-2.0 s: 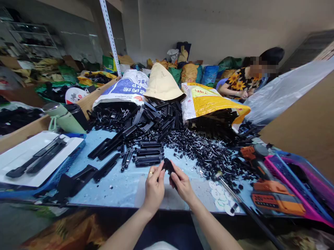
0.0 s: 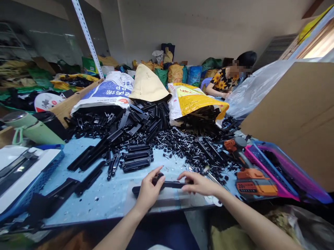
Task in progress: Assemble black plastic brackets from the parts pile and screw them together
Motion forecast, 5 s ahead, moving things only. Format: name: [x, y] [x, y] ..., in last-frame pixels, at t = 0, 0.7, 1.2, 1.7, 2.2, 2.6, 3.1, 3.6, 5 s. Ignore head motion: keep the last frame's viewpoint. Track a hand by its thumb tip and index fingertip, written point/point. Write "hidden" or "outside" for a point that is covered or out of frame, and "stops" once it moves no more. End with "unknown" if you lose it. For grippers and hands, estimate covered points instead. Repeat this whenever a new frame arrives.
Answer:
black plastic channel bracket: [146, 187] [147, 190] [150, 188] [152, 186] [152, 187] [153, 187] [152, 189] [152, 189] [159, 222]
long black plastic arm: [173, 185] [171, 196] [175, 190] [172, 194] [172, 194] [172, 194] [172, 194] [172, 194] hidden
short black plastic link: [157, 178] hidden hidden [145, 199] [145, 199] [145, 199] [145, 199] [145, 199] hidden
left hand: [163, 177]/[161, 167] [168, 206]/[163, 183] [169, 191]/[166, 177] [155, 167]/[158, 166] [136, 183]/[140, 185] [137, 189]/[143, 181] [137, 192]/[142, 184] [138, 193]/[142, 184] [142, 209]/[152, 219]
right hand: [183, 189]/[180, 179] [174, 200]/[179, 194] [175, 187]/[178, 181] [176, 165]/[173, 167] [171, 180]/[167, 177] [166, 170]/[163, 163] [159, 167]/[155, 164] [167, 184]/[166, 181] [172, 210]/[168, 214]

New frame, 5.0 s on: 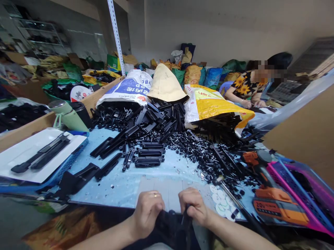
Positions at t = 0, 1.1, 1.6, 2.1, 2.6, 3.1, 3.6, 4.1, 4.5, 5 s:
black plastic channel bracket: [171, 221] [148, 172] stops
black plastic channel bracket: hidden [169, 175] [176, 184] [183, 180] [175, 182] [161, 185] [159, 188] [162, 186] [169, 185] [169, 185]
long black plastic arm: hidden hidden hidden hidden [223, 158] [217, 153] [189, 199] [193, 198] [197, 204] [197, 204]
short black plastic link: hidden hidden [160, 174] [172, 175] [165, 175] [161, 204] [161, 201] [162, 199] stops
left hand: [159, 205]/[165, 216] [124, 149]/[122, 150] [162, 176]/[162, 176] [171, 178]/[175, 167] [166, 179]/[166, 168] [168, 186]/[174, 183] [180, 207]/[176, 185] [184, 198]/[181, 180] [185, 156]/[183, 152] [154, 177]/[153, 180]
right hand: [187, 213]/[180, 216] [165, 177]/[168, 171] [175, 176]/[171, 168] [183, 176]/[177, 164] [177, 179]/[173, 166] [215, 158]/[217, 155] [184, 200]/[187, 195] [187, 197]/[190, 193] [195, 168]/[193, 166] [194, 170]/[192, 169]

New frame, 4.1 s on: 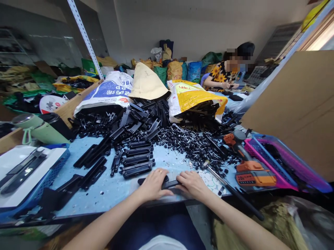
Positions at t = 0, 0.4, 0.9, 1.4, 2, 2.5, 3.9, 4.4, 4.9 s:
orange cordless drill: [246, 159] [246, 159] [246, 159] [246, 159] [246, 159] [246, 159] hidden hidden [135, 138]
black plastic channel bracket: [153, 181] [159, 178] [159, 178] [159, 179] [160, 179] [171, 214] [143, 185] hidden hidden
left hand: [173, 187]/[169, 172] [172, 148]/[170, 145] [143, 174]/[143, 177] unknown
right hand: [175, 185]/[179, 181] [182, 158]/[180, 156] [181, 160]/[179, 159] [171, 178]/[170, 179] [174, 188]/[169, 178] [184, 203]/[183, 210] unknown

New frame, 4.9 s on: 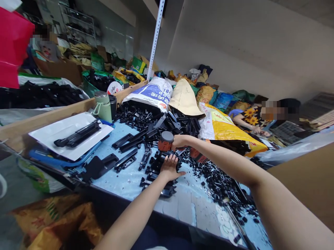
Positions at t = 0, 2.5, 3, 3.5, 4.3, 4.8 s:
orange cordless drill: [182, 148] hidden [205, 163] [206, 172] [208, 191] [277, 221]
left hand: [186, 173]/[177, 158] [176, 202]/[171, 171] [176, 202]/[171, 171] [176, 202]/[170, 170] [173, 202]/[171, 172] [173, 198]/[169, 170]

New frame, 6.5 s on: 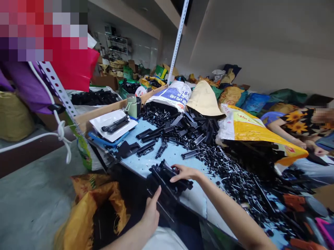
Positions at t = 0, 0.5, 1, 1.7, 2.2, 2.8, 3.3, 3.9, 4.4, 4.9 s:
black plastic channel bracket: [190, 154] [190, 154] [190, 154] [190, 154] [187, 158] [187, 178] [196, 181] [195, 173] [190, 181] [181, 180]
bunch of assembled black brackets: [167, 184] [102, 213] [98, 226] hidden hidden hidden hidden hidden hidden hidden
short black plastic link: hidden hidden hidden [157, 154] [166, 163] [178, 168] [188, 168] [190, 167] hidden hidden
left hand: [159, 188]/[161, 188] [98, 209]/[105, 207] [97, 207]/[96, 212] [156, 158]/[156, 158] [166, 161]/[167, 160] [182, 170]/[181, 166] [189, 169]/[192, 163] [192, 170]/[195, 164] [184, 173]/[189, 163] [182, 180]/[188, 175]
right hand: [172, 181]/[170, 169] [106, 215]/[113, 190] [122, 217]/[121, 206] [175, 159]/[173, 157] [187, 153]/[185, 149] [188, 179]/[185, 170] [200, 172]/[195, 163] [198, 174]/[195, 164] [206, 160]/[206, 153] [232, 150]/[235, 147]

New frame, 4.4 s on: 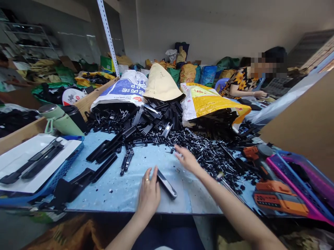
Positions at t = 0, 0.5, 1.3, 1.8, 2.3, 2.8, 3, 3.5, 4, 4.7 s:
black plastic channel bracket: [166, 184] [158, 186] [156, 187] [155, 188] [163, 186] [163, 186] [162, 184] [164, 185] [162, 184] [174, 200]
long black plastic arm: hidden [199, 125] [190, 197] [184, 196] [185, 194] [184, 199] [184, 199] [184, 199] [184, 199] hidden
left hand: [156, 181]/[159, 166] [158, 187]/[163, 176] [172, 199]/[175, 181] [174, 203]/[170, 186] [178, 167]/[177, 160] [153, 165]/[155, 165] [147, 178]/[148, 177] [151, 183]/[154, 178] [149, 185]/[155, 180] [168, 189]/[164, 195]
right hand: [176, 153]/[174, 145] [197, 130]/[199, 126] [187, 200]/[189, 196] [178, 199]/[182, 195] [183, 195]/[184, 191] [187, 159]/[184, 160] [186, 163]/[183, 162] [178, 180]/[178, 180] [177, 185]/[173, 184] [188, 196]/[190, 197]

